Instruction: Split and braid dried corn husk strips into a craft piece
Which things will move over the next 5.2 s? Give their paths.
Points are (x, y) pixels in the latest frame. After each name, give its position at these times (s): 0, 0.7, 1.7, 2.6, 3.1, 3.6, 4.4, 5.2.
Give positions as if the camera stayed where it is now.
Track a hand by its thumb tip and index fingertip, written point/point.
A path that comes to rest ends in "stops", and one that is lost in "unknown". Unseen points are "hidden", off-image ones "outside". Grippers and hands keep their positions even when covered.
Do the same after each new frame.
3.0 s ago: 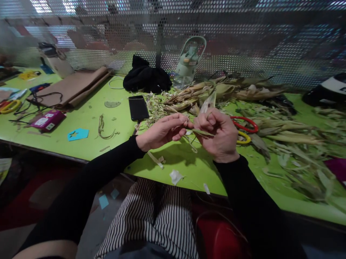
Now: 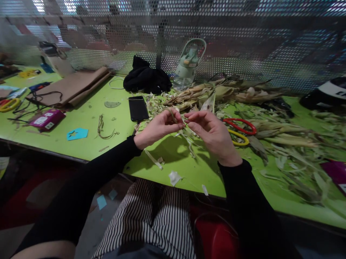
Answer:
braided corn husk strips: (184, 127) (180, 129) (181, 121) (187, 126) (180, 129) (179, 132) stops
red and yellow handled scissors: (234, 129) (234, 129) (234, 129) (234, 129) (227, 126) (225, 138) (217, 177) (219, 185)
left hand: (186, 126)/(177, 120) (177, 126)/(179, 123) (175, 116)/(175, 116) (183, 125)/(181, 130) (182, 130)/(179, 134) (180, 139)/(177, 143) (182, 139)/(179, 144) (179, 139)/(176, 144)
right hand: (186, 124)/(187, 122) (178, 130)/(180, 128) (194, 119)/(194, 122) (199, 121)/(200, 121) (231, 136)/(229, 130) unknown

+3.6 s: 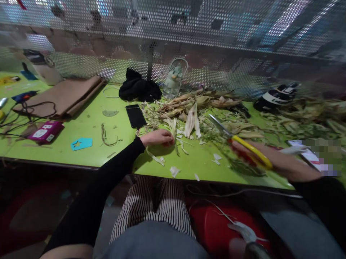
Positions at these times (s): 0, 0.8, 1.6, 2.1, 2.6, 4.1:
braided corn husk strips: (174, 135) (174, 135) (174, 136) (173, 135) (174, 135) (169, 124)
red and yellow handled scissors: (207, 137) (206, 165) (207, 170) (203, 165) hidden (219, 137)
left hand: (174, 140)/(173, 144) (176, 140)/(174, 144) (174, 141)/(172, 145) (173, 141)/(172, 145) (173, 136)/(172, 140) (157, 119)/(159, 119)

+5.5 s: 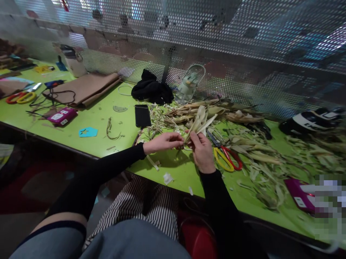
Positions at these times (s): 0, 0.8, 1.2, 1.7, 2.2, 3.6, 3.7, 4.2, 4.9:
braided corn husk strips: (190, 134) (189, 140) (189, 140) (185, 138) (184, 135) (180, 134) stops
left hand: (186, 144)/(183, 145) (184, 141)/(182, 138) (186, 138)/(182, 139) (183, 135)/(179, 137) (183, 137)/(179, 134) (178, 134)/(177, 133) (178, 134)/(176, 133) (181, 137)/(177, 135) (181, 141)/(178, 131)
right hand: (188, 131)/(184, 135) (188, 131)/(185, 136) (189, 130)/(186, 135) (191, 130)/(186, 129) (193, 129)/(185, 129) (180, 136)/(178, 135) stops

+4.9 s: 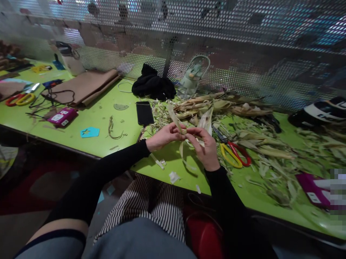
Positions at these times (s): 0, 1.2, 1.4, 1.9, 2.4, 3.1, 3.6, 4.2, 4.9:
left hand: (186, 138)/(183, 128) (186, 132)/(180, 131) (184, 132)/(183, 130) (183, 132)/(184, 130) (181, 128)/(177, 126) (182, 132)/(184, 134) (184, 138)/(184, 139) (181, 134)/(184, 133) (179, 124)/(176, 127)
right hand: (187, 134)/(186, 131) (185, 132)/(187, 134) (187, 131)/(187, 135) (187, 140)/(188, 141) (206, 128)/(212, 123) (184, 137)/(179, 136) (185, 137)/(180, 135) (188, 134)/(183, 131) (186, 134)/(193, 130)

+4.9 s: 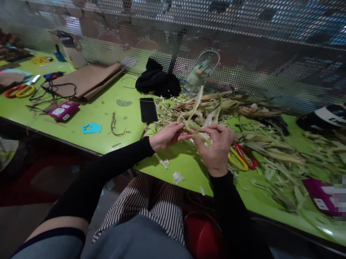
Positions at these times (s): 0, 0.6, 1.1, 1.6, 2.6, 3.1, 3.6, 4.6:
braided corn husk strips: (190, 126) (192, 128) (199, 133) (200, 132) (196, 135) (193, 132) (184, 132) (198, 135)
left hand: (184, 124)/(182, 127) (188, 128)/(187, 128) (196, 138)/(195, 139) (197, 132)/(194, 136) (200, 142)/(196, 140) (192, 130)/(194, 130) (188, 142)/(191, 141) (193, 133)/(194, 133)
right hand: (192, 135)/(199, 130) (190, 137)/(190, 139) (197, 131)/(194, 134) (199, 131)/(197, 134) (196, 131)/(199, 130) (197, 131)/(200, 133) (183, 139)/(184, 132) (203, 130)/(199, 128)

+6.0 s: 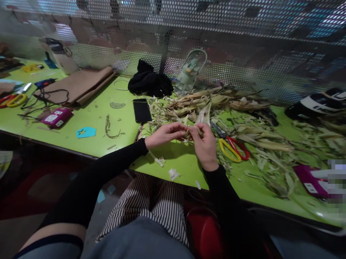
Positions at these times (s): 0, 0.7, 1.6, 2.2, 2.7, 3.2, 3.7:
braided corn husk strips: (188, 131) (183, 130) (186, 132) (183, 136) (180, 139) (185, 139) (185, 135)
left hand: (187, 134)/(189, 131) (181, 128)/(178, 128) (183, 127)/(183, 130) (187, 130)/(182, 134) (183, 124)/(181, 139) (187, 139)/(183, 138) (187, 135)/(183, 134)
right hand: (190, 126)/(191, 129) (186, 132)/(192, 127) (200, 124)/(198, 128) (187, 132)/(186, 134) (187, 134)/(187, 137) (186, 132)/(183, 132) (188, 130)/(185, 132)

